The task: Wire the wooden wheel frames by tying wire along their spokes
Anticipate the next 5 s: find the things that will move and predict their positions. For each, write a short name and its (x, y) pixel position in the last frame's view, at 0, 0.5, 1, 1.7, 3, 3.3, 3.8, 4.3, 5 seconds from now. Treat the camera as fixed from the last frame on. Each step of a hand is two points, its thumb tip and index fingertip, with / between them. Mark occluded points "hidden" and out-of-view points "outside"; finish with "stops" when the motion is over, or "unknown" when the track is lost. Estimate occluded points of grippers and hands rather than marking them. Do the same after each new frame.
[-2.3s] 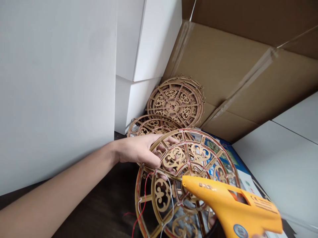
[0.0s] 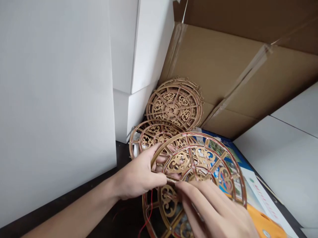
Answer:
ornate wooden wheel frame with wires: (195, 185) (192, 187) (190, 187) (188, 188) (190, 189) (189, 189) (188, 190) (187, 190) (190, 186)
left hand: (170, 185)/(180, 149) (169, 184)/(181, 150) (168, 184)/(181, 150) (166, 183)/(181, 152) (172, 182)/(179, 148) (171, 181)/(178, 147) (173, 176)/(175, 140) (163, 177)/(183, 164) (164, 177)/(180, 183)
right hand: (189, 198)/(177, 186) (187, 191)/(173, 182) (185, 191)/(173, 183) (177, 189)/(169, 179) (193, 190)/(182, 184) (192, 190)/(181, 185) (195, 189)/(185, 181) (194, 195)/(183, 187) (199, 204)/(191, 193)

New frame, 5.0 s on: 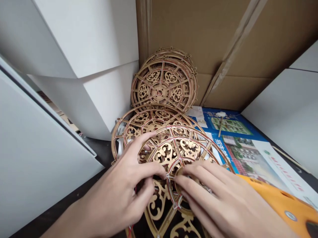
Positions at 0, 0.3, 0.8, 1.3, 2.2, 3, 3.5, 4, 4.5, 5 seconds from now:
left hand: (147, 177)/(168, 180) (146, 177)/(170, 179) (146, 175)/(171, 179) (145, 176)/(171, 179) (144, 177)/(172, 177) (144, 178)/(168, 179) (142, 181)/(170, 180) (143, 180)/(170, 182) (144, 179)/(170, 182) (142, 178)/(177, 173)
right hand: (195, 200)/(185, 187) (193, 193)/(178, 184) (193, 186)/(180, 179) (186, 188)/(176, 180) (197, 200)/(173, 182) (200, 197)/(177, 188) (190, 208)/(176, 187) (202, 210)/(176, 184) (195, 193)/(175, 183) (194, 193)/(180, 190)

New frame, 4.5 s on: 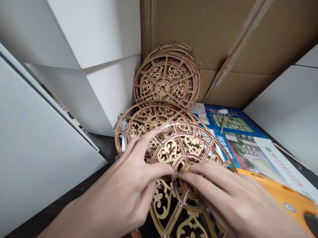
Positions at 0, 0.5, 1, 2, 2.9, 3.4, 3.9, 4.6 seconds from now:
left hand: (150, 173)/(175, 176) (147, 172)/(183, 167) (148, 174)/(181, 170) (147, 175)/(178, 175) (148, 177)/(178, 177) (148, 177)/(177, 176) (148, 172)/(175, 173) (148, 175)/(172, 176)
right hand: (202, 186)/(181, 177) (200, 186)/(186, 184) (200, 189)/(182, 182) (209, 185)/(191, 186) (202, 200)/(193, 184) (215, 196)/(195, 185) (215, 196)/(197, 187) (207, 186)/(194, 183)

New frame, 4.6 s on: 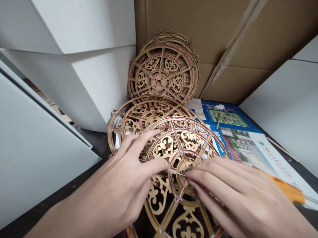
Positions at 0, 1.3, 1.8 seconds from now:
right hand: (202, 181)/(188, 178) (180, 169)/(177, 170) (181, 168)/(178, 170)

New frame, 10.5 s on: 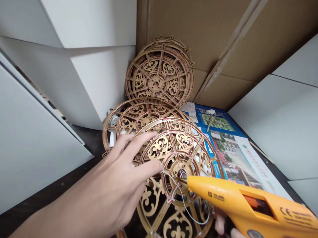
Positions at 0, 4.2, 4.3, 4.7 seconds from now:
ornate wooden wheel frame with wires: (176, 178) (176, 185) (175, 184) (177, 181)

